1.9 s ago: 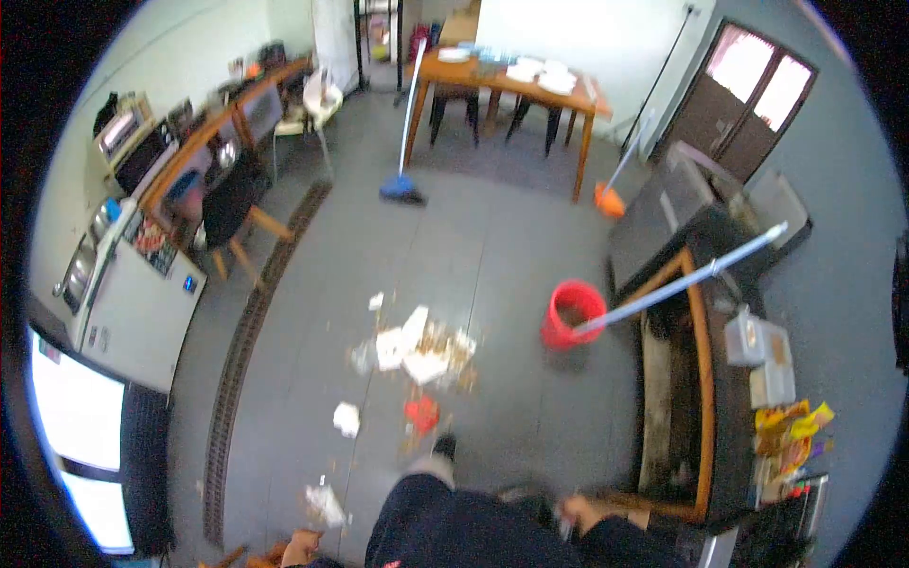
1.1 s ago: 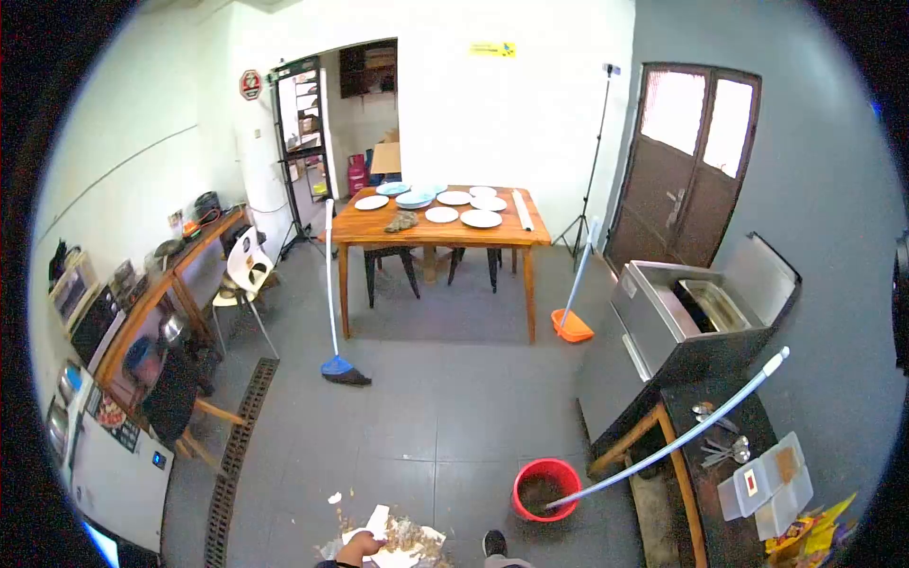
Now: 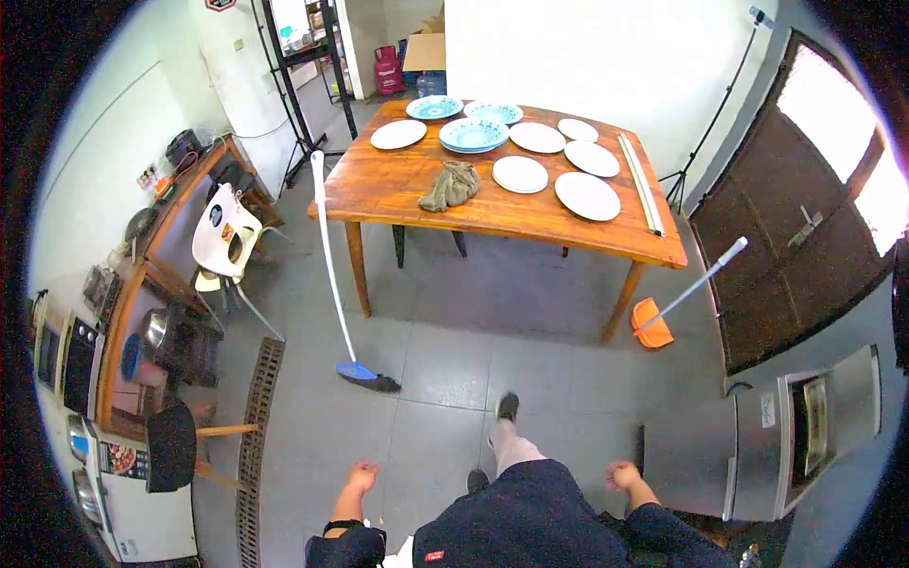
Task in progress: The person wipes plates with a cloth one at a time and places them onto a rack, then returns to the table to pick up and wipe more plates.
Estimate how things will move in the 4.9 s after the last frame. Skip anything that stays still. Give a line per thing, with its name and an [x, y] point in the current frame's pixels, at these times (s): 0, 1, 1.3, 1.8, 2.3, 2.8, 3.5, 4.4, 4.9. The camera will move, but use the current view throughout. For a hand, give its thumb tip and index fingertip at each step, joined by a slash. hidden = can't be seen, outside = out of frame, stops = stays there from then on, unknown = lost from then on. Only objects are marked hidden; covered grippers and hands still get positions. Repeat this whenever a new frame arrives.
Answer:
white plate with dark rim: [520, 175] [520, 175] [520, 175] [519, 187] [519, 177] [520, 135] [490, 117] [459, 107] [461, 105]
left hand: [379, 469]/[369, 466] [422, 184]/[422, 180] [444, 168]/[445, 164] [430, 159]/[425, 154] [435, 166]/[428, 162] [436, 158]/[433, 153] [385, 159]/[382, 153] stops
right hand: [611, 470]/[608, 469] [568, 237]/[566, 244] [541, 166]/[545, 166] [540, 170]/[541, 168] [542, 159]/[537, 160] [543, 126]/[539, 127] [510, 113]/[510, 112] [473, 103]/[469, 94] [476, 98]/[476, 89]

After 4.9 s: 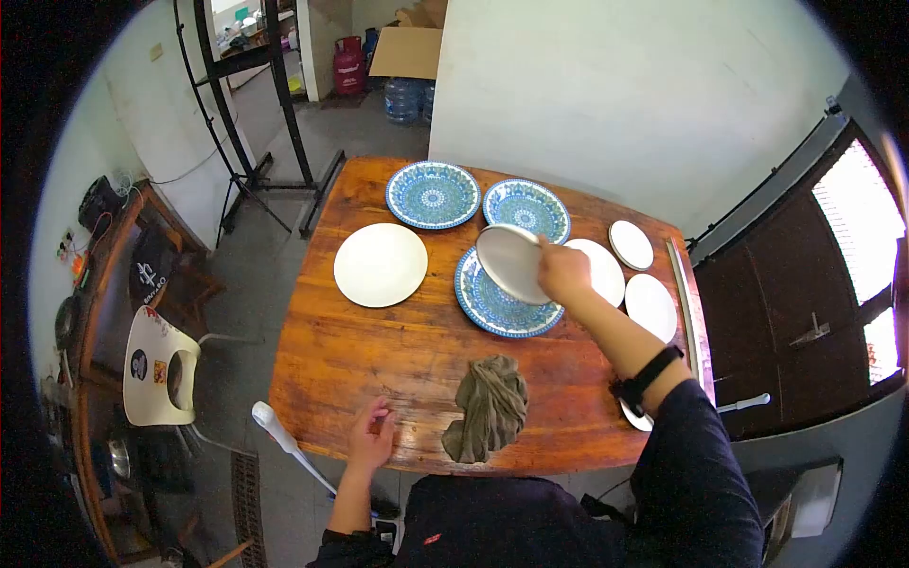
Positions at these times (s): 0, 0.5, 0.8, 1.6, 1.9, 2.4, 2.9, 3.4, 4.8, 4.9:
white plate with dark rim: [514, 263] [529, 391] [458, 428] [544, 399] [563, 397] [553, 405] [562, 403] [567, 396] [589, 409] [586, 420]
olive-brown cloth: [487, 408] [487, 408] [499, 385] [562, 379] [575, 369] [566, 396] [557, 359] [582, 384] [579, 361] [582, 380]
left hand: [391, 417]/[383, 398] [458, 367]/[505, 373] [437, 452]/[442, 426] [552, 437]/[548, 406] [578, 427]/[576, 402] [555, 424]/[572, 402] [591, 432]/[577, 409] [587, 421]/[585, 397] [597, 419]/[597, 404] [589, 415]/[593, 401]
right hand: [550, 266]/[548, 238] [565, 356]/[551, 347] [521, 389]/[536, 377] [588, 429]/[588, 387] [598, 402]/[599, 364] [609, 458]/[601, 456] [625, 399]/[614, 390] [616, 452]/[619, 425] [618, 400]/[618, 375] [612, 425]/[609, 398]

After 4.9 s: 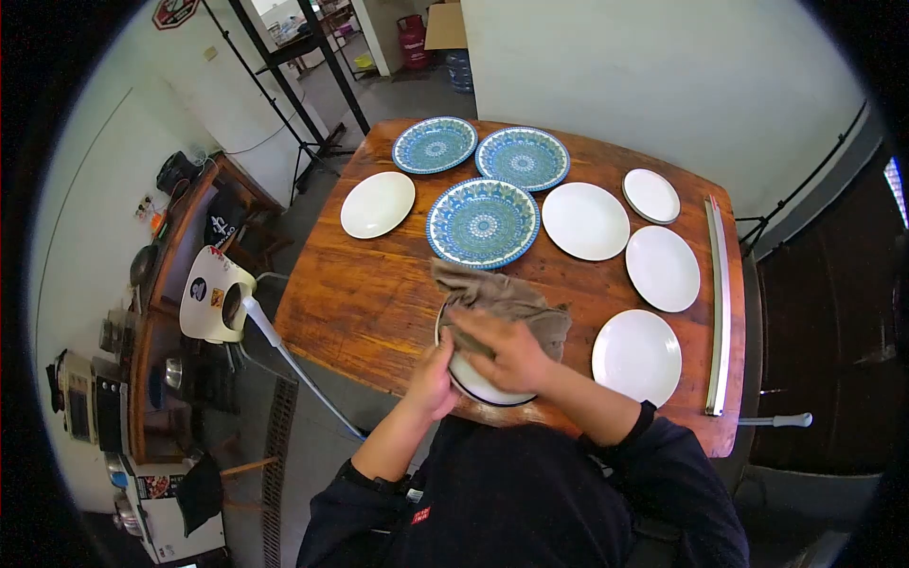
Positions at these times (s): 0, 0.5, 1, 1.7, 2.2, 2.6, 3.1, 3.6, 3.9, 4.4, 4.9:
white plate with dark rim: [487, 355] [458, 340] [481, 319] [481, 336] [467, 315] [475, 333] [431, 267] [456, 302] [492, 346] [486, 369] [451, 326]
olive-brown cloth: [501, 312] [480, 318] [559, 360] [516, 298] [521, 300] [511, 270] [474, 302] [518, 288] [519, 278] [482, 305] [479, 270]
left hand: [444, 330]/[473, 324] [409, 301]/[444, 314] [438, 348]/[448, 306] [482, 371]/[482, 315] [463, 369]/[459, 319] [448, 344]/[459, 304] [417, 305]/[422, 264] [431, 348]/[432, 303] [464, 376]/[473, 338] [466, 377]/[474, 344] [443, 363]/[434, 319]
right hand: [475, 353]/[464, 313] [493, 372]/[487, 326] [531, 293]/[532, 267] [483, 349]/[478, 285] [506, 269]/[510, 244] [495, 275]/[497, 235] [477, 401]/[442, 361] [540, 281]/[543, 253] [522, 272]/[518, 238] [489, 299]/[496, 253] [530, 289]/[527, 274]

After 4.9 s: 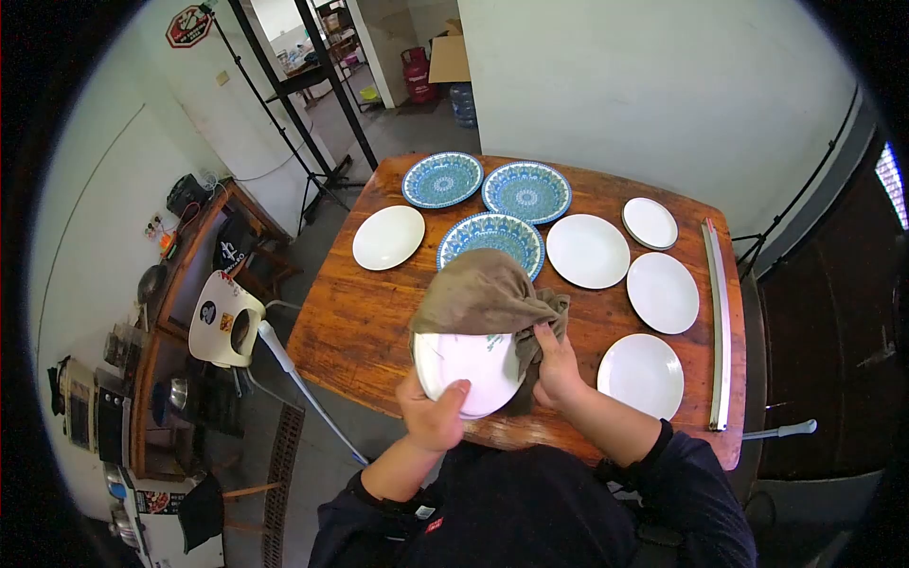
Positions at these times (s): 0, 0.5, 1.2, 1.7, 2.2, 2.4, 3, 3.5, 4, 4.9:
white plate with dark rim: [469, 349] [477, 392] [425, 343] [398, 309] [482, 430] outside outside outside outside hidden
olive-brown cloth: [487, 301] [478, 350] [500, 313] [498, 362] [481, 334] [481, 334] hidden hidden hidden hidden
left hand: [462, 383]/[454, 344] [457, 348]/[460, 327] [405, 342]/[416, 330] [376, 324]/[382, 318] [433, 440]/[457, 444] outside outside outside outside unknown
right hand: [538, 317]/[535, 303] [499, 362]/[497, 320] [462, 298]/[472, 268] [453, 351]/[481, 332] [553, 425]/[521, 420] outside/[593, 560] outside outside outside unknown

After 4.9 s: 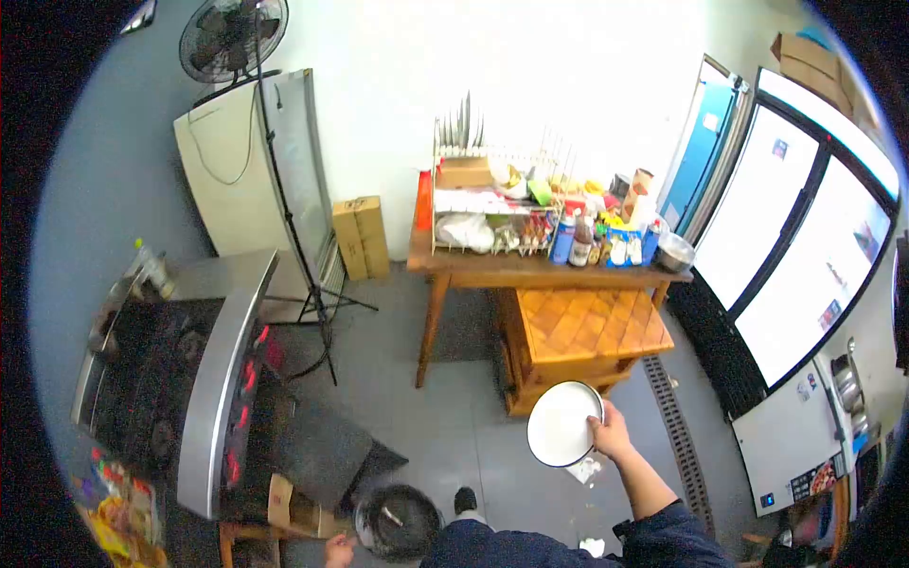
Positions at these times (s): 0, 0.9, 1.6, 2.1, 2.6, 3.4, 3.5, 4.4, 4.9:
white plate with dark rim: [565, 423] [502, 106] [492, 113] [492, 116] [489, 117] [487, 117] [489, 115] [490, 117] hidden
left hand: [337, 531]/[343, 531] [429, 159]/[425, 151] [439, 150]/[440, 149] [439, 151]/[439, 152] [438, 153]/[439, 155] [439, 152]/[439, 153] [439, 152]/[439, 153] [456, 217]/[464, 204] [486, 306]/[506, 308]
right hand: [592, 420]/[595, 403] [512, 101]/[515, 89] [496, 104]/[500, 99] [495, 104]/[498, 100] [491, 96]/[494, 101] [489, 96]/[492, 102] [491, 95]/[493, 102] [533, 268]/[543, 264] [479, 549]/[479, 554]

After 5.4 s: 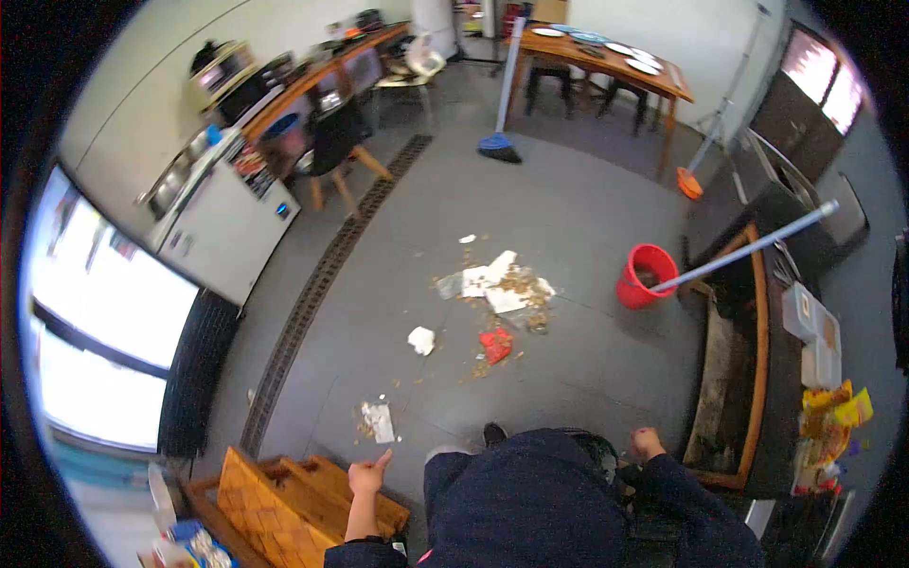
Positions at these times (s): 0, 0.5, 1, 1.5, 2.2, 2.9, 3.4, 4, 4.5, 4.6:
plain white plate: [642, 67] [642, 67] [642, 67] [642, 67] [642, 67] [642, 67] [640, 67] [613, 35] [599, 28] [598, 25]
left hand: [388, 459]/[375, 470] [401, 404]/[405, 396] [522, 209]/[509, 216] [541, 168]/[528, 172] [545, 121]/[537, 126] [595, 50]/[592, 50] [588, 44]/[586, 43] [577, 37]/[575, 37] [565, 36]/[563, 36] [565, 36]/[563, 35]
right hand: [631, 433]/[629, 433] [638, 407]/[637, 409] [673, 285]/[673, 289] [687, 239]/[691, 242] [674, 135]/[675, 138] [655, 77]/[659, 80] [652, 75]/[652, 76] [626, 40]/[627, 42] [612, 30]/[612, 30] [611, 27]/[610, 27]

